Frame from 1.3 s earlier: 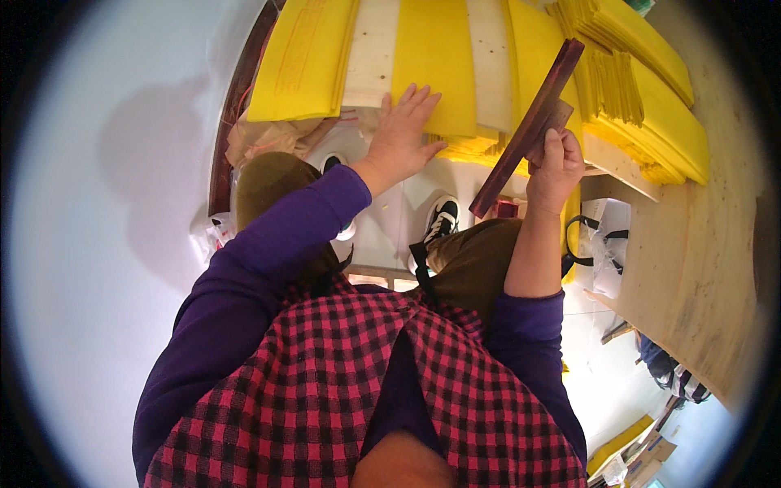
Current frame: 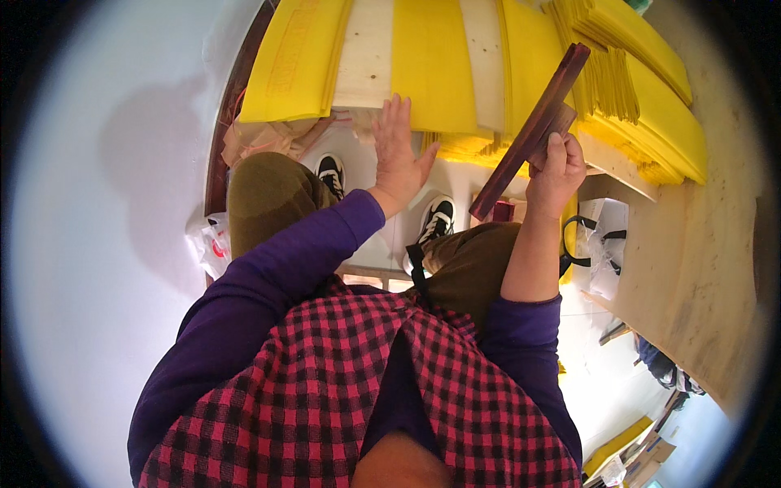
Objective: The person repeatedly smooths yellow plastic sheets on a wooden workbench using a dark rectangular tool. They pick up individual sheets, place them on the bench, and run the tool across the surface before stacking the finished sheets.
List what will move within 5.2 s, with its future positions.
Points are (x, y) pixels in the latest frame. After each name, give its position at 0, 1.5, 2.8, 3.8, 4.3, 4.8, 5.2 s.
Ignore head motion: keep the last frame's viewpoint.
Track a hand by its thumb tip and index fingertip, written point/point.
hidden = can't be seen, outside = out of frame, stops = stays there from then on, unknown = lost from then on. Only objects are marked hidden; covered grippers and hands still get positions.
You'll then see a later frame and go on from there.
long dark red wooden stamp: (531, 128) (545, 138) (555, 144) (505, 105) (451, 43) (440, 44) (436, 47)
folded yellow sheet: (433, 61) (441, 53) (425, 46) (425, 46) (415, 47) (410, 48) (406, 50)
left hand: (435, 146)/(406, 99) (465, 132)/(408, 92) (403, 135)/(367, 119) (404, 128)/(397, 104) (396, 109)/(404, 121) stops
right hand: (553, 134)/(547, 140) (568, 143)/(562, 156) (579, 148)/(572, 159) (527, 100)/(528, 117) (449, 23)/(470, 29) (436, 26)/(455, 32) (431, 29)/(451, 35)

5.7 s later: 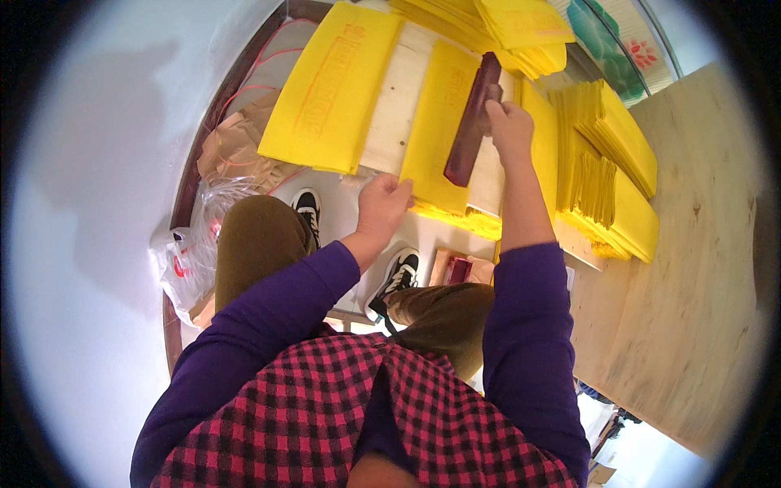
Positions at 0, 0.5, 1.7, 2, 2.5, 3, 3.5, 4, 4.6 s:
long dark red wooden stamp: (472, 118) (496, 196) (489, 192) (488, 193) (493, 197) (541, 216) (566, 237) (561, 234) (521, 205)
folded yellow sheet: (442, 122) (440, 134) (316, 82) (317, 82) (319, 77) (328, 80) stops
folded yellow sheet: (542, 140) (542, 140) (542, 140) (542, 140) (542, 140) (542, 140) (537, 167) (510, 157) (442, 135)
left hand: (408, 182)/(406, 192) (412, 157)/(410, 146) (301, 76)/(313, 59) (300, 75)/(307, 56) (300, 72)/(298, 51) (438, 106)/(443, 93) (521, 171)/(513, 172) (483, 155)/(482, 150) (409, 139)/(400, 126)
right hand: (487, 105)/(493, 118) (511, 199)/(513, 216) (505, 198)/(511, 215) (502, 196)/(509, 213) (505, 202)/(508, 215) (548, 226)/(547, 238) (575, 249)/(569, 247) (571, 244)/(563, 250) (533, 209)/(530, 217)

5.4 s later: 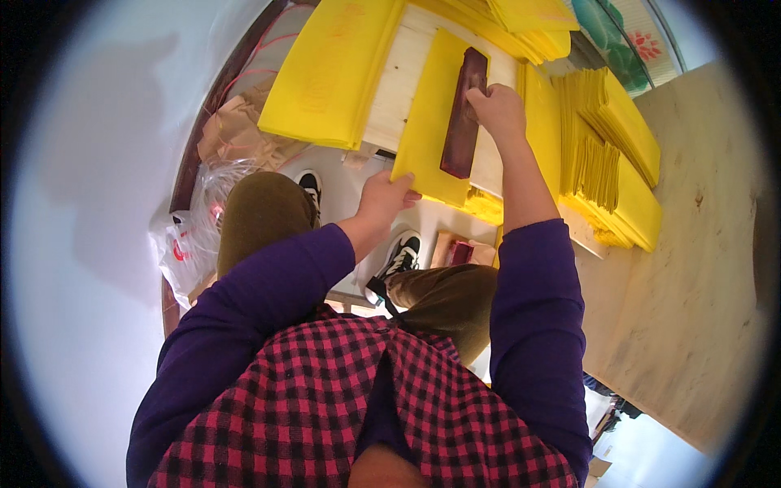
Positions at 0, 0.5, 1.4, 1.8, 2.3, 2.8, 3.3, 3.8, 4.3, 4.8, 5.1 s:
long dark red wooden stamp: (464, 112) (459, 112) (452, 116) (477, 114) (509, 183) (506, 191) (501, 185) (538, 205) (572, 244) stops
folded yellow sheet: (436, 116) (432, 116) (431, 114) (439, 115) (448, 120) (437, 101) (334, 58) stops
folded yellow sheet: (543, 122) (543, 122) (543, 122) (543, 122) (543, 122) (543, 122) (543, 122) (543, 122) (543, 122) (531, 149) (528, 145)
left hand: (411, 174)/(414, 179) (413, 176)/(415, 180) (412, 174)/(416, 176) (410, 169)/(416, 171) (423, 136)/(424, 137) (423, 85)/(426, 78) (326, 38)/(336, 30) (339, 28)/(333, 6) (513, 166)/(506, 168) (520, 159)/(511, 158) (506, 154)/(502, 149)
right hand: (473, 93)/(485, 105) (464, 93)/(476, 102) (456, 98)/(467, 109) (491, 101)/(494, 116) (529, 185)/(522, 195) (523, 195)/(518, 205) (513, 189)/(512, 202) (550, 215)/(545, 220) (587, 255)/(582, 243) stops

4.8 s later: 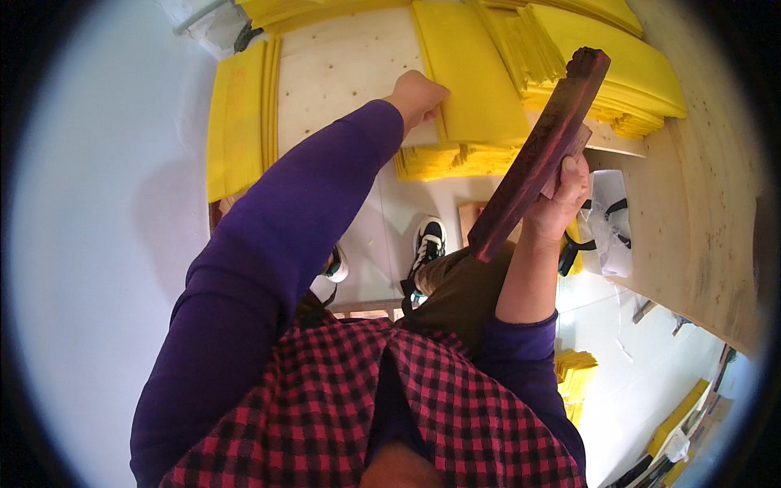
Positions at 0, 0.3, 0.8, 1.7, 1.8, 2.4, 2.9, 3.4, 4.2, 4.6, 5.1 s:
long dark red wooden stamp: (543, 152) (540, 149) (531, 148) (510, 138) (509, 140) (479, 137) (471, 133) (474, 134) (474, 135) (430, 127) (359, 87)
folded yellow sheet: (471, 76) (476, 73) (446, 74) (353, 92) (352, 94) (346, 97) (343, 94) (346, 91) (348, 91) (341, 94) (327, 101)
left hand: (453, 92)/(445, 97) (449, 96)/(443, 94) (412, 83)/(409, 77) (340, 124)/(314, 101) (338, 128)/(312, 103) (357, 161)/(320, 130) (365, 161)/(324, 127) (379, 156)/(331, 120) (376, 155)/(339, 116) (327, 174)/(314, 166) (342, 156)/(354, 163)
right hand: (568, 158)/(555, 143) (562, 155)/(550, 141) (556, 154)/(543, 142) (533, 142)/(523, 139) (532, 141)/(523, 140) (503, 133)/(495, 135) (495, 132)/(486, 125) (497, 135)/(489, 135) (499, 134)/(493, 140) (449, 117)/(457, 134) (351, 67)/(377, 69)

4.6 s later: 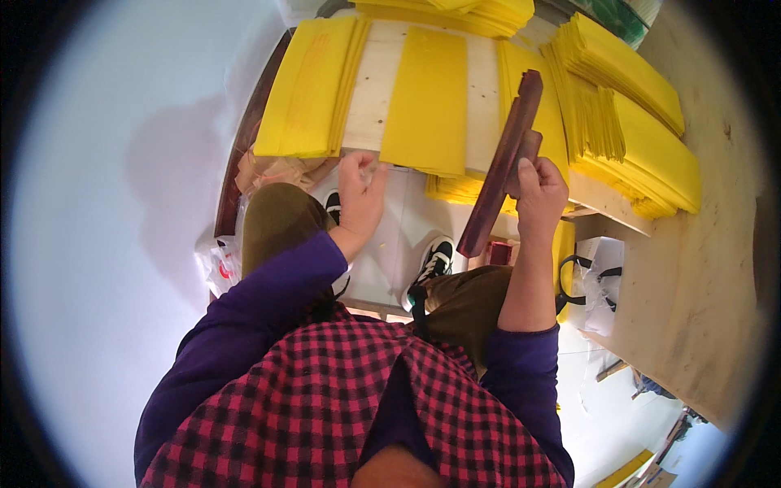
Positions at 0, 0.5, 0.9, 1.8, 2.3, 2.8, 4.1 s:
long dark red wooden stamp: (503, 162) (410, 89) (398, 84) (393, 87) (427, 127) (463, 151) (553, 152)
folded yellow sheet: (426, 100) (410, 101) (407, 100) (406, 103) (412, 104) (429, 103) (302, 84)
left hand: (387, 169)/(375, 157) (402, 157)/(410, 167) (404, 163)/(413, 169) (406, 160)/(412, 164) (390, 149)/(399, 150) (414, 100)/(417, 93) (286, 81)/(293, 74)
right hand: (523, 160)/(523, 177) (443, 80)/(463, 90) (437, 74)/(455, 81) (432, 76)/(452, 85) (514, 135)/(514, 150) (507, 172)/(512, 188) (559, 181)/(563, 182)

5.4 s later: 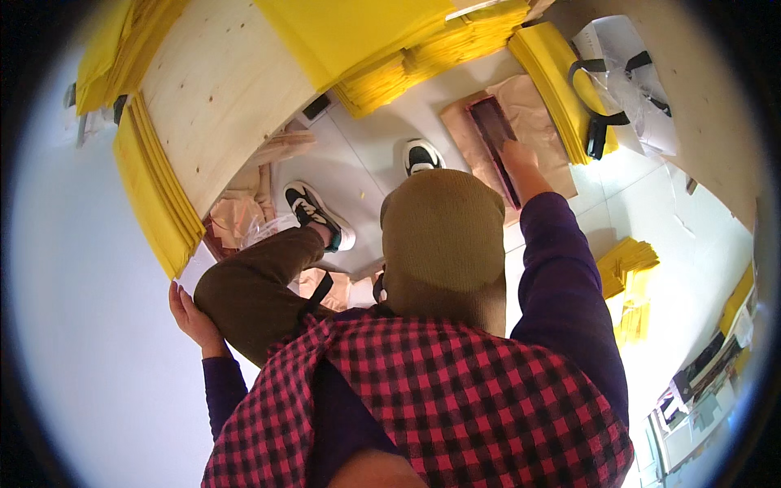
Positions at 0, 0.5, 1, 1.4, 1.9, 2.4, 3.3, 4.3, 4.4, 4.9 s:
long dark red wooden stamp: (499, 149) (494, 130) (432, 189) stops
right hand: (508, 148)/(509, 151) (506, 152)/(507, 153) (519, 120)/(522, 126) (589, 18)/(571, 17) unknown

